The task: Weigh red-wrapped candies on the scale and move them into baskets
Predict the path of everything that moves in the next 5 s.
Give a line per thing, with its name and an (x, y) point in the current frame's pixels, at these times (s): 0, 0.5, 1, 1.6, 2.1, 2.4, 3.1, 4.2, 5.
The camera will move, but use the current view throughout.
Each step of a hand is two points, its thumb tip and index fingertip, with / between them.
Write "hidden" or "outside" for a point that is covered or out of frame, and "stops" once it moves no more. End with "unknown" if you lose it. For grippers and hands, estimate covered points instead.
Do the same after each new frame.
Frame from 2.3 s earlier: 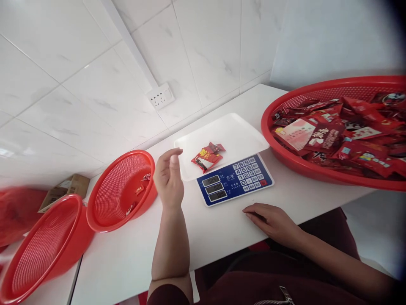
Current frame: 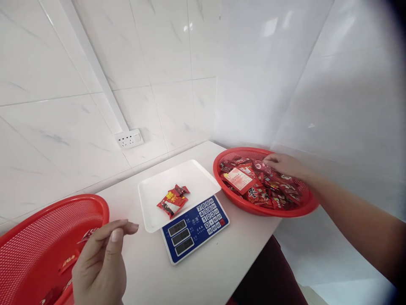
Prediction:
dark red candy with round white logo: hidden hidden hidden (213, 179) (196, 193) stops
small red and yellow candy: hidden hidden hidden (218, 173) (198, 186) (207, 198) (195, 209) (189, 209) (189, 209)
left hand: (118, 229)/(123, 225) (123, 228)/(124, 225) (124, 230)/(124, 227) (125, 237)/(130, 229) (113, 245)/(119, 237) (115, 244)/(123, 234) (117, 241)/(122, 233) (117, 236)/(124, 228) (102, 269)/(94, 253)
right hand: (264, 161)/(264, 166) (267, 172)/(258, 173) (263, 170)/(262, 175) (214, 179)/(212, 179) (197, 191)/(195, 190) (210, 202)/(207, 201) (198, 208)/(195, 210) (208, 269)/(210, 275) (208, 264)/(211, 271)

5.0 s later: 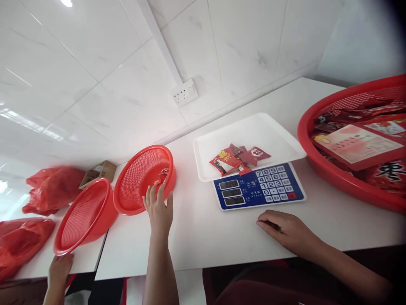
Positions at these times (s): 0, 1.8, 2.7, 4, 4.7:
round red mesh basket: (144, 179) (144, 237) (150, 191) stops
dark red candy with round white logo: (258, 154) (258, 154) (258, 154) (258, 154) (242, 146)
left hand: (171, 193)/(165, 182) (130, 199)/(124, 197) (203, 171)/(196, 154) (257, 172)/(251, 146) (247, 150)/(242, 147)

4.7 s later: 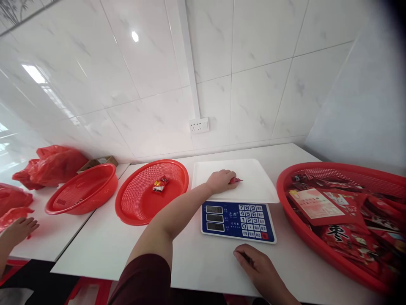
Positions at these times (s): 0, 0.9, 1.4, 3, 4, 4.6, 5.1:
dark red candy with round white logo: (235, 180) (175, 192) stops
red candy packet with white patch: hidden hidden hidden (238, 253) (230, 243) stops
left hand: (238, 184)/(234, 181) (181, 174)/(177, 169) (217, 194)/(217, 189) (238, 258)/(249, 267) (232, 242)/(237, 241) (233, 245)/(238, 244) (233, 248)/(238, 247)
right hand: (235, 251)/(235, 260) (251, 249)/(248, 253) unknown

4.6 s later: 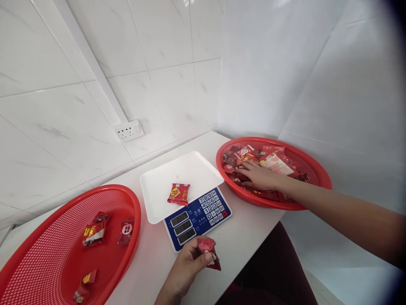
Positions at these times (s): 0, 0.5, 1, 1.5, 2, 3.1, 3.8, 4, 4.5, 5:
red candy packet with white patch: (208, 252) (209, 253) (210, 254) (206, 252) (207, 254) (210, 259) (212, 261) (212, 261) (213, 261) (212, 264)
orange-red candy with black lettering: hidden hidden hidden (200, 179) (190, 189) stops
slim red candy with white circles: hidden hidden hidden hidden hidden (210, 168) (192, 176) stops
red candy with gold marking: hidden (259, 156) (251, 143) (185, 150) (185, 153) (199, 163) (184, 172) (192, 170) (201, 174) (223, 211)
left hand: (212, 252)/(214, 244) (213, 254)/(215, 247) (215, 255)/(216, 246) (211, 257)/(213, 244) (212, 258)/(214, 246) (213, 264)/(218, 253) (215, 265)/(221, 255) stops
right hand: (242, 183)/(234, 171) (253, 157)/(253, 154) (253, 137)/(249, 140) (186, 145)/(188, 150) (186, 143)/(185, 153) (201, 158)/(201, 164) (185, 169)/(186, 169) (193, 167)/(191, 166) (203, 171)/(203, 171) (206, 195)/(207, 191)

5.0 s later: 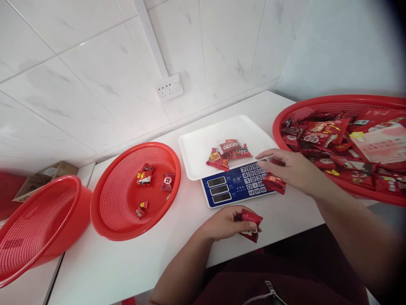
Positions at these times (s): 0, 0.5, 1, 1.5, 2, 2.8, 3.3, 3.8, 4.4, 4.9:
orange-red candy with black lettering: (239, 152) (244, 150) (262, 150) (404, 132) hidden hidden hidden hidden hidden hidden
red candy with gold marking: (274, 182) (261, 167) (287, 168) hidden hidden hidden hidden hidden hidden hidden
left hand: (259, 227)/(259, 221) (260, 228)/(257, 221) (261, 228)/(256, 221) (261, 219)/(257, 220) (258, 215)/(254, 216) (259, 217)/(254, 217) (259, 217)/(255, 217) (261, 218)/(256, 219) stops
right hand: (256, 161)/(255, 159) (244, 158)/(239, 146) (271, 154)/(263, 149) (401, 139)/outside (339, 146)/(325, 148) (338, 143)/(331, 143) unknown

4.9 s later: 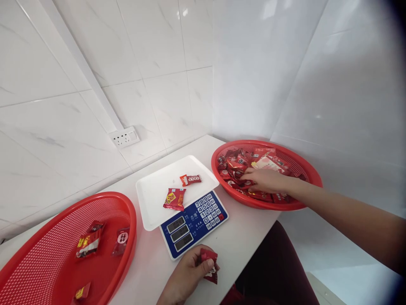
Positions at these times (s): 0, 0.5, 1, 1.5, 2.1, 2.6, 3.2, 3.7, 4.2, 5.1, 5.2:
red candy packet with white patch: (209, 265) (209, 265) (208, 265) (210, 267) (210, 266) (207, 268) (210, 288) (203, 283) (201, 280) (209, 296) (207, 291)
red candy with gold marking: hidden hidden hidden hidden hidden hidden (215, 249) (211, 250) (212, 254) (212, 261) (211, 256)
dark red candy with white oval label: hidden hidden hidden hidden hidden (201, 183) (190, 196) stops
left hand: (215, 258)/(216, 260) (216, 259)/(216, 260) (215, 259)/(215, 259) (217, 260)/(216, 260) (216, 260)/(216, 260) (214, 263)/(213, 262) (219, 275)/(221, 261) (207, 252)/(213, 259) (207, 257)/(209, 256) (218, 267)/(224, 274) (214, 259)/(220, 266)
right hand: (250, 187)/(241, 183) (255, 177)/(252, 178) (251, 164)/(250, 162) (241, 188)/(242, 189) (238, 168)/(240, 174) (206, 183)/(210, 184) (206, 240)/(204, 236) (203, 240)/(198, 238) (192, 182)/(191, 178) (201, 238)/(197, 241) (202, 236)/(197, 237)

